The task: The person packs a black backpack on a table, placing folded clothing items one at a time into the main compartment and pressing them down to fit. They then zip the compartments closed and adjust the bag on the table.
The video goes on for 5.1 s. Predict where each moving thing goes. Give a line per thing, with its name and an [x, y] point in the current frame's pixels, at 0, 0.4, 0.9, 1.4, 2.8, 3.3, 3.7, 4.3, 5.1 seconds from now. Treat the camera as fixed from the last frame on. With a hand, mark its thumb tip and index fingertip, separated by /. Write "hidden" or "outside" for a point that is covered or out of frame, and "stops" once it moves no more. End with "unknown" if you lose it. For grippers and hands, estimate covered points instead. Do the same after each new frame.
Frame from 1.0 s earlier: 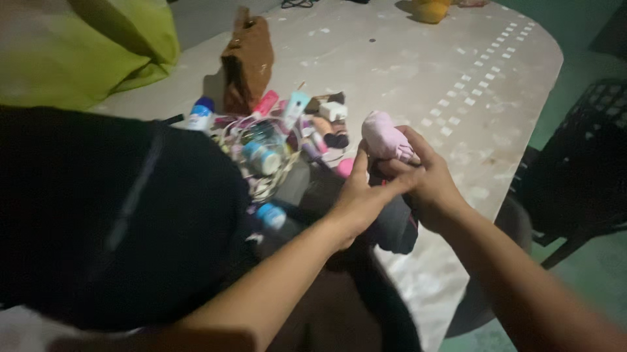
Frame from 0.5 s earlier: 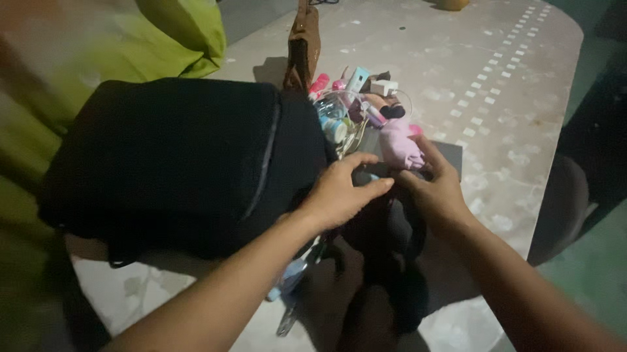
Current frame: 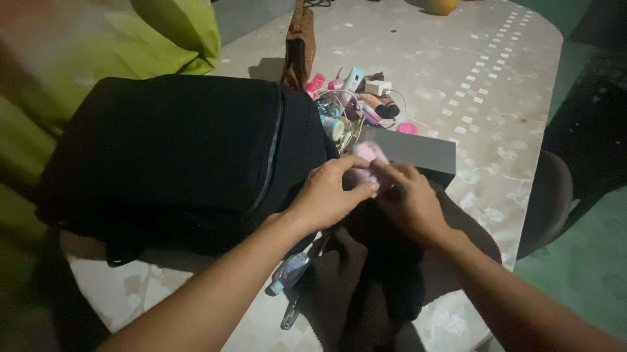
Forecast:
pink rolled cloth: [367, 162] [354, 190] [353, 193] [321, 130] [260, 110] hidden hidden hidden hidden
white rolled cloth: hidden hidden [404, 200] [404, 200] [404, 200] [404, 200] [404, 200] [404, 200] [395, 172]
black backpack: [188, 163] [188, 163] [209, 178] [213, 179] [212, 181] [218, 180] [219, 181] [207, 173] [210, 165]
left hand: [375, 188]/[366, 165] [328, 167]/[332, 149] [246, 157]/[274, 153] [237, 161]/[246, 152] [232, 105]/[235, 105] [238, 98]/[242, 100] [237, 97]/[242, 99] [234, 114]/[246, 107] [235, 125]/[247, 118]
right hand: [379, 200]/[378, 164] [359, 235]/[357, 182] [353, 194]/[357, 180] [341, 136]/[343, 124] [264, 125]/[270, 97] [244, 101]/[266, 70] [246, 104]/[257, 64] [336, 150]/[347, 128] [392, 190]/[399, 154]

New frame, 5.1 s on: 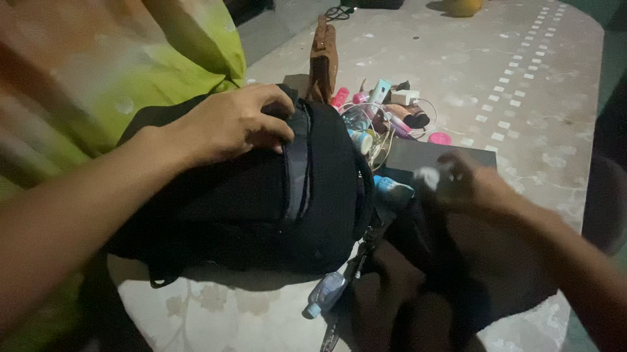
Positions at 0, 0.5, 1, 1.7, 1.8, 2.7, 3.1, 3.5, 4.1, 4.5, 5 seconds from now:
white rolled cloth: [431, 180] [331, 132] [296, 128] hidden hidden hidden hidden hidden hidden hidden hidden
dark gray folded garment with red trim: [426, 233] [426, 233] [426, 233] [426, 233] [426, 233] [426, 233] [426, 233] [423, 194] [304, 158] [292, 156] [278, 153]
left hand: [277, 146]/[289, 137] [271, 144]/[283, 134] [272, 136]/[282, 133] [274, 126]/[276, 125] [274, 124]/[277, 124] [265, 148]/[286, 137] [264, 160]/[281, 155] [252, 160]/[275, 156] [248, 171]/[259, 163] [246, 170]/[251, 160] [241, 163]/[251, 150]
right hand: [438, 200]/[440, 162] [343, 150]/[338, 112] [302, 150]/[308, 118] [271, 134]/[296, 86] [271, 131]/[292, 88] [386, 169]/[383, 150] [422, 265]/[441, 204] [426, 214]/[433, 172] [332, 160]/[333, 139] [311, 163]/[303, 136] [281, 167]/[307, 150]

